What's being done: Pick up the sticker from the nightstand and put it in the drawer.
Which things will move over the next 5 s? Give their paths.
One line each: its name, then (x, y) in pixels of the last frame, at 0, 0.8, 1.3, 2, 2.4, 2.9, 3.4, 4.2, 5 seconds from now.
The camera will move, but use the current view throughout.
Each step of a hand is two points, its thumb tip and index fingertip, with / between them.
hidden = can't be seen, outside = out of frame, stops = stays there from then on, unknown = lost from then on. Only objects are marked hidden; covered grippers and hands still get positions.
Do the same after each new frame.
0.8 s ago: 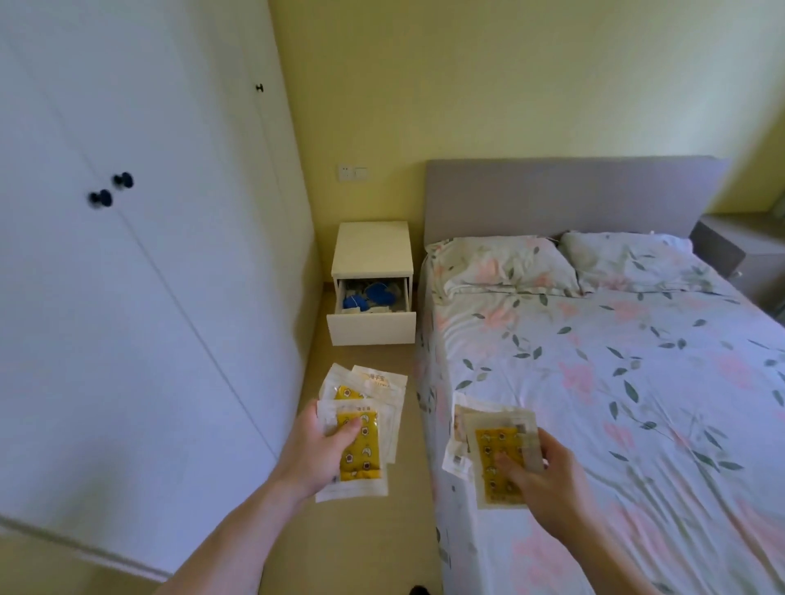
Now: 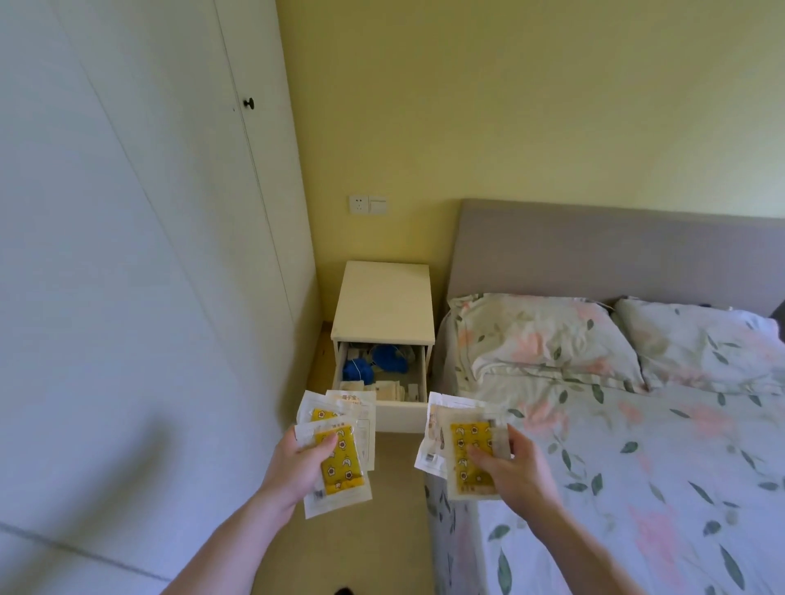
yellow patterned sticker packet: (336, 464) (358, 293) (365, 300) (366, 305) (368, 312) (367, 315) (360, 341) (356, 362) (357, 354)
yellow patterned sticker packet: (323, 413) (351, 283) (360, 295) (366, 295) (366, 295) (366, 295) (366, 295) (366, 295) (368, 309)
beige printed sticker packet: (359, 415) (371, 290) stops
yellow patterned sticker packet: (472, 455) (429, 287) (401, 294) (394, 316) (389, 351) (386, 382) (384, 374) stops
beige printed sticker packet: (439, 429) (413, 299) (392, 305) (393, 313) stops
beige printed sticker packet: (429, 456) (407, 297) (386, 303) stops
left hand: (337, 435)/(334, 426) (358, 294)/(355, 294) (365, 301)/(362, 301) (363, 311)/(356, 300) (371, 323)/(368, 307) (369, 324)/(364, 312) (363, 344)/(361, 345) (347, 362)/(353, 356) (365, 324)/(366, 305)
right hand: (468, 445)/(474, 436) (428, 296)/(432, 293) (403, 301)/(406, 299) (402, 325)/(400, 325) (393, 360)/(393, 358) (391, 387)/(396, 384) (397, 384)/(402, 374) (396, 335)/(393, 329) (397, 315)/(400, 311)

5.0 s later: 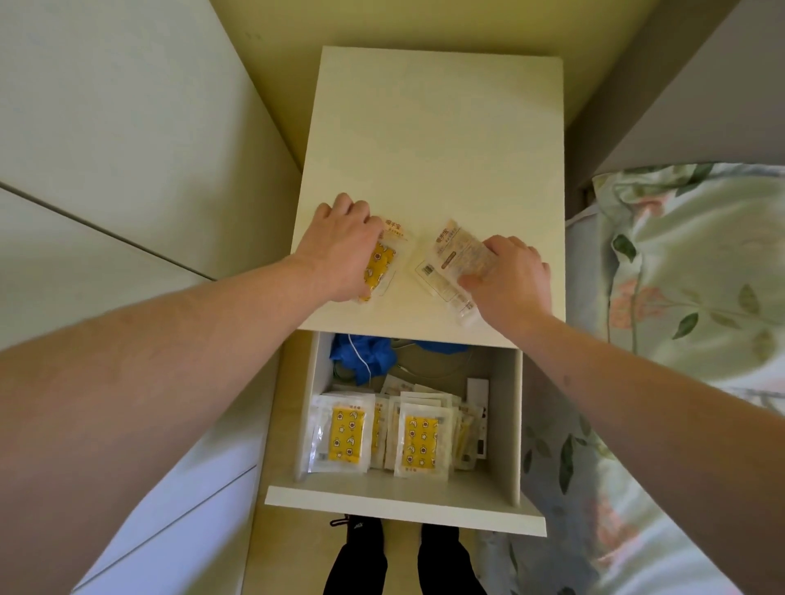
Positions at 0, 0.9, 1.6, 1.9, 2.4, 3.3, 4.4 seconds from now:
yellow patterned sticker packet: (377, 264) (354, 422) (348, 437) (344, 434) (344, 434) hidden hidden
beige printed sticker packet: (395, 236) (395, 236) (395, 236) (395, 236) (371, 270) (356, 432) (344, 411)
beige printed sticker packet: (467, 258) (428, 443) (425, 443) (427, 441) (427, 441) hidden hidden
beige printed sticker packet: (445, 286) (445, 286) (445, 286) (445, 286) (452, 295) (427, 441) (429, 419)
white nightstand drawer: (405, 510) (405, 510) (405, 510) (405, 510) (405, 510) (405, 510) (390, 484)
left hand: (372, 293)/(374, 228) (355, 403)/(354, 403) (334, 416)/(358, 388) (357, 313)/(369, 294) (367, 276)/(372, 227) (340, 439)/(352, 391) (288, 477)/(291, 462)
right hand: (464, 270)/(475, 253) (435, 457)/(450, 443) (449, 455)/(447, 417) (464, 322)/(464, 288) (446, 300)/(466, 264) (446, 455)/(455, 441) (514, 484)/(555, 463)

